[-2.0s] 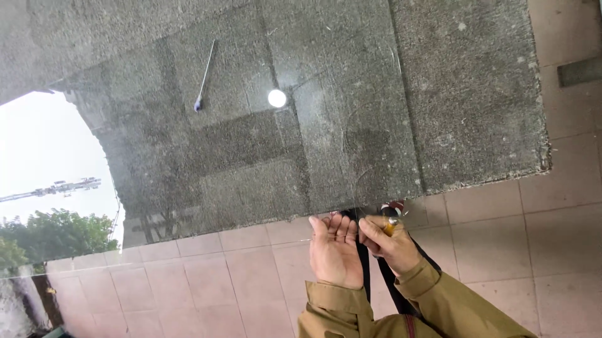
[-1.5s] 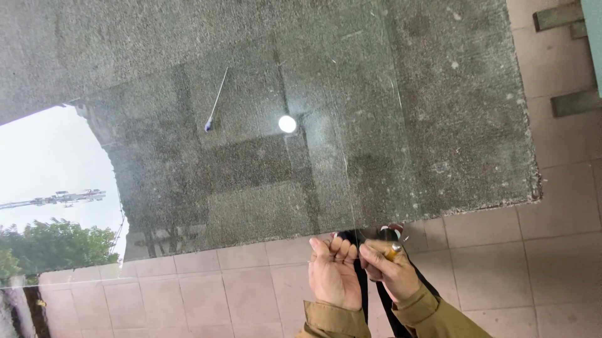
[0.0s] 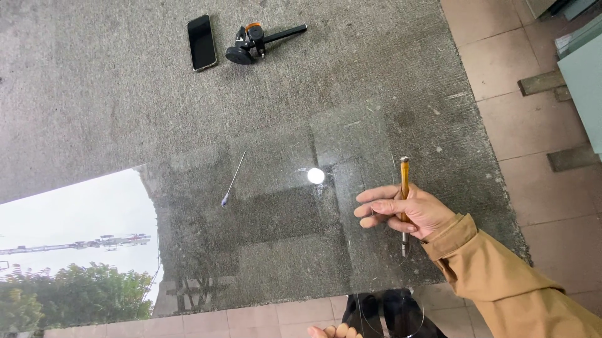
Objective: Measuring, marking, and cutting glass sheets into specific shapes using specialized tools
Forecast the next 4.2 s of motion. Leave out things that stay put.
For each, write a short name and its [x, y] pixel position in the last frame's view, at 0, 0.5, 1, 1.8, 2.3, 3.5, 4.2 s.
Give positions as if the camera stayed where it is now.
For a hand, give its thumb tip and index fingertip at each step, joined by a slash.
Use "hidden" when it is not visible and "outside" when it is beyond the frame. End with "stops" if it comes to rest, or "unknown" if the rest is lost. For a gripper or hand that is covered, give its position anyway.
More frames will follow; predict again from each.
yellow-handled glass cutter: [404, 199] [431, 195] [470, 165] [534, 132] [547, 204] [545, 238] [460, 242]
narrow glass strip: [386, 225] [404, 204] [434, 180] [438, 185] [420, 185] [425, 190] [427, 200]
right hand: [373, 206]/[360, 198] [396, 208]/[383, 198] [439, 152]/[425, 148] [493, 139]/[504, 160] [515, 226]/[520, 223] [507, 249]/[524, 244] [441, 260]/[445, 252]

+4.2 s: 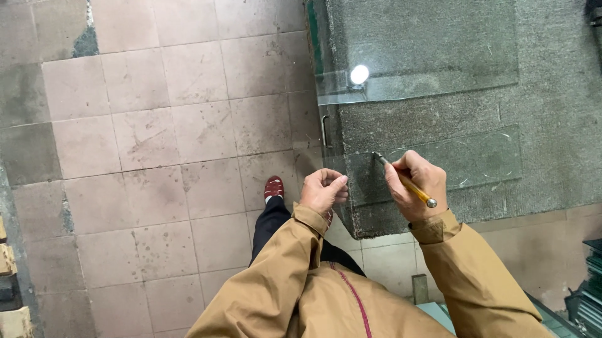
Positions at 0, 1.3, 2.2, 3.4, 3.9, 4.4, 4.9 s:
yellow-handled glass cutter: [406, 181] [412, 196] [537, 280] outside outside outside outside
narrow glass strip: [425, 166] [436, 161] hidden [466, 159] stops
round glass piece: hidden [336, 177] [441, 177] [533, 152] [521, 154] [514, 155] [547, 196]
left hand: [346, 178]/[341, 179] [331, 177]/[329, 179] [467, 192]/[462, 183] [551, 160]/[552, 152] [563, 143]/[578, 114] [562, 152]/[559, 124] outside
right hand: [387, 166]/[394, 170] [421, 205]/[421, 165] [537, 249]/[508, 245] outside [600, 181]/outside outside outside

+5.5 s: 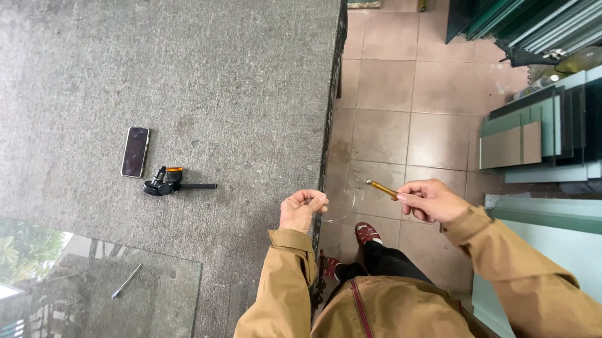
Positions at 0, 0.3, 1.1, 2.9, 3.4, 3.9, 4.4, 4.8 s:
yellow-handled glass cutter: [393, 194] [394, 192] [398, 169] [367, 205] [255, 286] [274, 260] [257, 322] outside
narrow glass strip: outside outside outside outside outside [259, 336] outside outside
round glass piece: [343, 191] [342, 182] [334, 176] [275, 191] stops
left hand: [326, 193]/[323, 192] [330, 187]/[324, 187] [337, 180]/[326, 180] outside outside outside outside outside
right hand: [398, 196]/[399, 204] [402, 197]/[397, 202] [388, 160]/[380, 165] [367, 221]/[368, 226] [255, 302]/[261, 291] [271, 275]/[278, 254] [255, 328]/[263, 329] outside

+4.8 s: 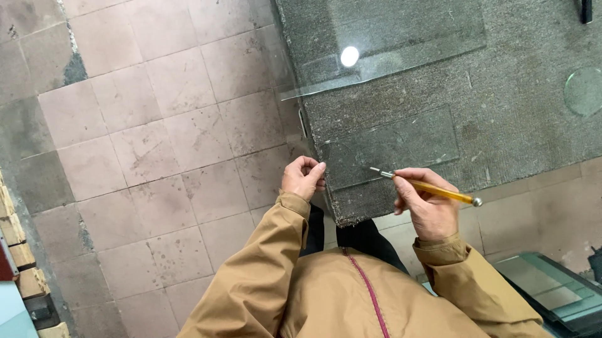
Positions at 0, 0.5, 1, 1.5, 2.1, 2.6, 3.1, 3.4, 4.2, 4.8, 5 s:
yellow-handled glass cutter: [428, 187] [404, 199] [395, 202] [391, 199] [389, 223] [383, 163] [378, 169] [386, 176] [439, 211] outside outside
round glass piece: hidden hidden hidden hidden hidden hidden hidden hidden [345, 159] [574, 215] [583, 202]
left hand: [324, 164]/[319, 167] [324, 165]/[320, 167] [325, 164]/[322, 168] [324, 164]/[322, 168] [324, 164]/[322, 168] [323, 164]/[320, 170] [323, 165]/[320, 170] [322, 167]/[319, 173] [337, 168]/[332, 172] [563, 218]/[553, 211] [580, 187]/[570, 185]
right hand: [396, 178]/[396, 173] [380, 187]/[379, 178] [377, 192]/[376, 186] [373, 184]/[374, 184] [372, 205]/[376, 210] [364, 149]/[367, 149] [361, 154]/[366, 158] [371, 165]/[372, 166] [423, 181]/[407, 180] outside/[596, 241] outside

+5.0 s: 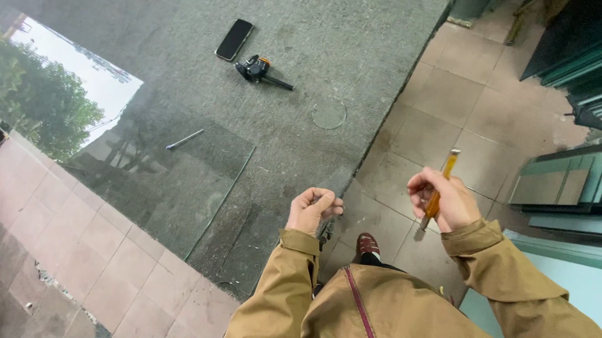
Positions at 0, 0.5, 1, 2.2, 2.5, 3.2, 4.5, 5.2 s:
yellow-handled glass cutter: [437, 192] [474, 178] [425, 166] [443, 170] [452, 165] [427, 189] [296, 140] [296, 140]
round glass piece: [348, 197] [374, 177] [381, 175] [389, 163] [388, 157] [366, 158] [311, 190] [311, 190]
left hand: [334, 193]/[333, 194] [363, 168]/[362, 170] [375, 174]/[372, 176] [378, 157]/[376, 158] [386, 154]/[382, 157] [362, 162]/[356, 163] [292, 182]/[284, 178] [364, 272]/[357, 246]
right hand: [422, 169]/[411, 185] [494, 141]/[461, 170] [429, 162]/[429, 166] [448, 166]/[449, 166] [457, 166]/[458, 164] [422, 188]/[421, 193] [325, 240]/[326, 234] [411, 257]/[404, 255]

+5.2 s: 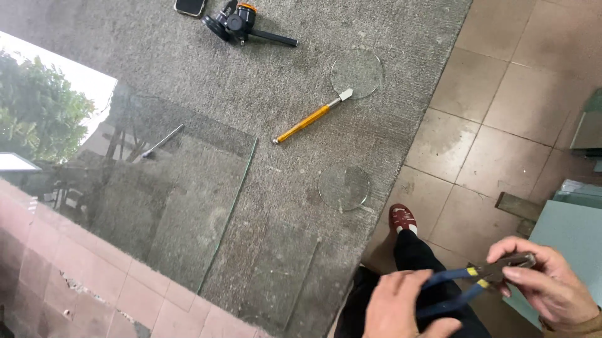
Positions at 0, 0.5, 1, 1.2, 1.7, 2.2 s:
blue-handled pliers: [473, 281] [528, 297] [495, 223] [462, 224] [438, 213] [447, 212]
round glass piece: [343, 186] [343, 186] [350, 182] [366, 183] [374, 186] [375, 185]
left hand: [456, 323]/[431, 271] [360, 219]/[348, 214] [350, 184]/[318, 176] [365, 187]/[342, 173] [371, 188]/[342, 170] [371, 188]/[339, 171]
right hand: [506, 270]/[490, 264] [517, 306]/[492, 283] [492, 241]/[533, 249] [469, 237]/[474, 246] [446, 231]/[450, 230] [461, 231]/[487, 240]

